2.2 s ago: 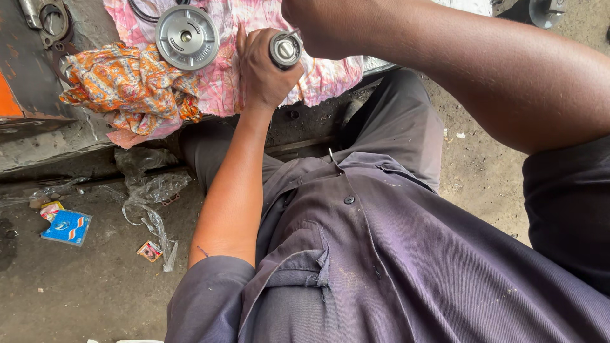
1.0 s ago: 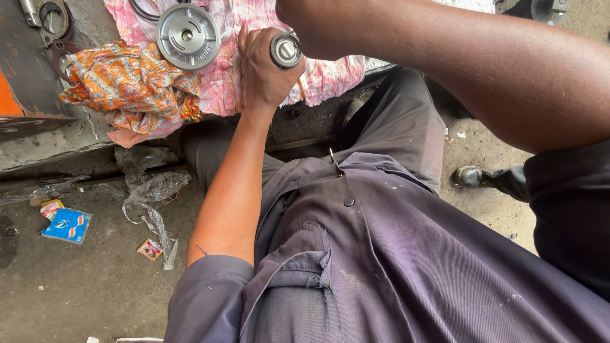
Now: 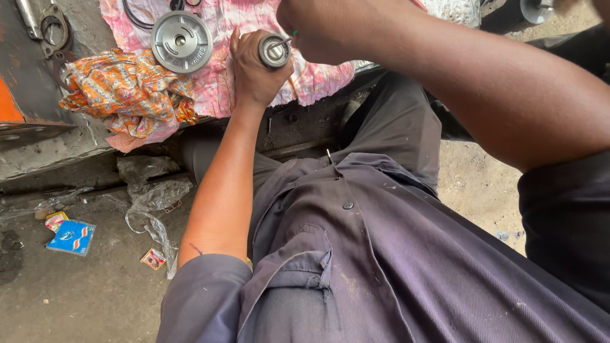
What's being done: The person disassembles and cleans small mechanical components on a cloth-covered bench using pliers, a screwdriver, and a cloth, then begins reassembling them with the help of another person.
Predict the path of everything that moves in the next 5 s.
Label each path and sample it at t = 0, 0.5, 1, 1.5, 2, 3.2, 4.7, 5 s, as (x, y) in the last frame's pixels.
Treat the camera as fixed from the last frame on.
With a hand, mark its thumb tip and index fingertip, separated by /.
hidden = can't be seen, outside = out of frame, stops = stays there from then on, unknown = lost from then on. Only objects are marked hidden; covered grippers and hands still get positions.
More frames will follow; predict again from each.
cylindrical metal housing: (274, 51) (272, 55) (270, 59) (270, 51) (273, 71) (334, 149) (318, 90) (312, 86)
small green-handled screwdriver: (291, 37) (284, 51) (288, 46) (292, 41) (352, 64) (293, 40) (297, 36) (297, 36)
left hand: (290, 57)/(277, 48) (291, 60)/(277, 50) (301, 60)/(278, 47) (287, 56)/(274, 47) (303, 89)/(293, 68) (344, 161)/(342, 131) (336, 111)/(332, 76) (323, 99)/(320, 74)
right hand: (307, 42)/(309, 32) (310, 45)/(307, 46) (301, 51)/(296, 43) (298, 52)/(290, 42) (353, 71)/(354, 64) (306, 60)/(297, 45) (328, 130)/(331, 86) (304, 118)/(316, 92)

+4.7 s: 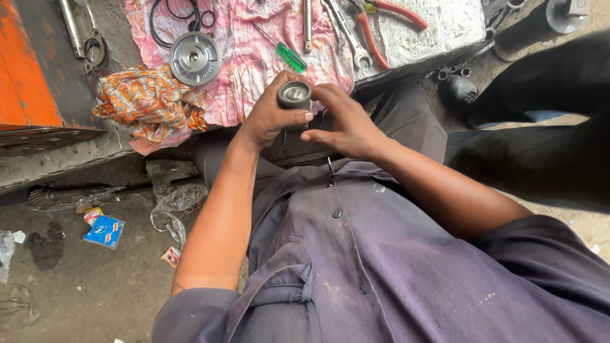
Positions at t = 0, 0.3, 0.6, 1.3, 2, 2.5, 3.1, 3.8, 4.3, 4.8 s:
cylindrical metal housing: (295, 97) (297, 93) (299, 93) (302, 99) (299, 98) (298, 99) (298, 98) (307, 101) stops
left hand: (311, 118)/(309, 84) (306, 106)/(304, 82) (308, 109)/(287, 91) (312, 110)/(293, 97) (314, 108)/(293, 105) (313, 104)/(288, 97) (314, 105)/(289, 80) (323, 109)/(295, 79) (323, 109)/(297, 96) (326, 107)/(304, 109)
right hand: (305, 136)/(308, 94) (290, 124)/(302, 99) (301, 116)/(314, 101) (304, 124)/(315, 115) (305, 118)/(310, 111) (310, 128)/(317, 106) (306, 128)/(313, 108) stops

